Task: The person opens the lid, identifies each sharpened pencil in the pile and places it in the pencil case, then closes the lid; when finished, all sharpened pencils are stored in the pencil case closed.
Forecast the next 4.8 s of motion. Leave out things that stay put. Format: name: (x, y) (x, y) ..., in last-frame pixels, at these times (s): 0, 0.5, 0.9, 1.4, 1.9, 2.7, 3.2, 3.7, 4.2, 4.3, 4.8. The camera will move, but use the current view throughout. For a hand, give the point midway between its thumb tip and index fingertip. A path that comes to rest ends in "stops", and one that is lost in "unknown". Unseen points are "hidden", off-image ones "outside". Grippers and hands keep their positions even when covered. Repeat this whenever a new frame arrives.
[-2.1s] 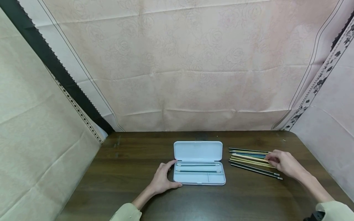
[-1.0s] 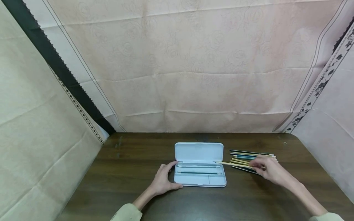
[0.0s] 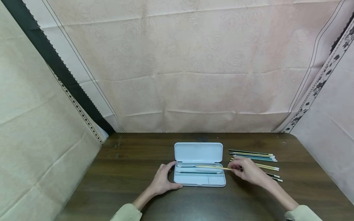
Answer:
yellow pencil: (215, 167) (207, 168) (203, 168) (199, 168) stops
right hand: (229, 170) (220, 170) (216, 170) (211, 171) (212, 169) (256, 162) (263, 161) (266, 162) stops

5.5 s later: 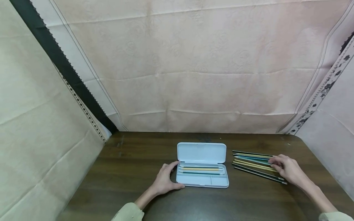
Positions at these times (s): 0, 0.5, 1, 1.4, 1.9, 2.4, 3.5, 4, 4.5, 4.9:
teal pencil: (256, 159) (253, 163) (247, 166) (238, 166) (230, 168) (218, 169) (203, 171) stops
right hand: (269, 165) (267, 167) (260, 170) (253, 170) (242, 171) (231, 173) (215, 172) (212, 173) (230, 169) (256, 163)

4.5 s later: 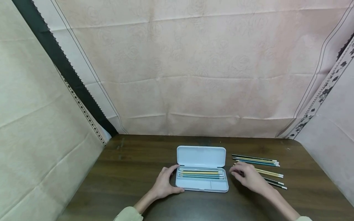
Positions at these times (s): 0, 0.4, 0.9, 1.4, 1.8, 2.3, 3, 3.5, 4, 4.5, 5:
teal pencil: (258, 163) (258, 163) (258, 163) (257, 163) (257, 163) (256, 163) (256, 163) (256, 165) (254, 166) (249, 169) (241, 171)
right hand: (229, 173) (255, 166) (265, 167) (267, 166) (267, 166) (267, 166) (269, 166) (269, 169) (267, 170) (262, 173) (253, 174)

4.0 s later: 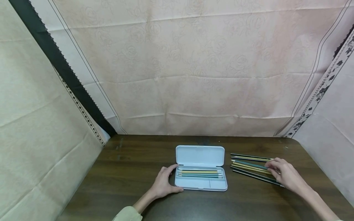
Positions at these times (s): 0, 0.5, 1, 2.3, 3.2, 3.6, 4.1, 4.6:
teal pencil: (253, 165) (248, 168) (240, 170) (211, 173) (201, 174) stops
right hand: (265, 169) (261, 171) (252, 172) (225, 175) (213, 177) (214, 176) (244, 164) (265, 160)

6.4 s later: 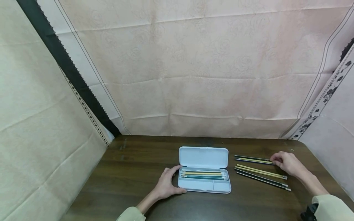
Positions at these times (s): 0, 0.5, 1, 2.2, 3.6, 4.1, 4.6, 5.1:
yellow pencil: (258, 161) (258, 161) (257, 160) (252, 166) (228, 171) (216, 171) (208, 172) (204, 173)
right hand: (271, 162) (270, 163) (270, 162) (264, 169) (239, 173) (229, 173) (222, 175) (216, 176)

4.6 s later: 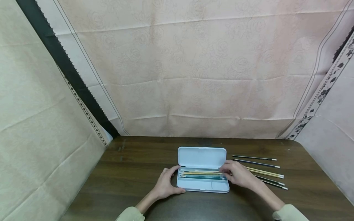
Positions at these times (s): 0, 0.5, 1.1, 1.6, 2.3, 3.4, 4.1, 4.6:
left hand: (183, 178) (183, 178) (183, 178) (183, 178) (182, 178) (182, 178) (181, 177) (176, 168)
right hand: (220, 174) (214, 175) (212, 176) (220, 164) (226, 150) (225, 157) (225, 162) (224, 164)

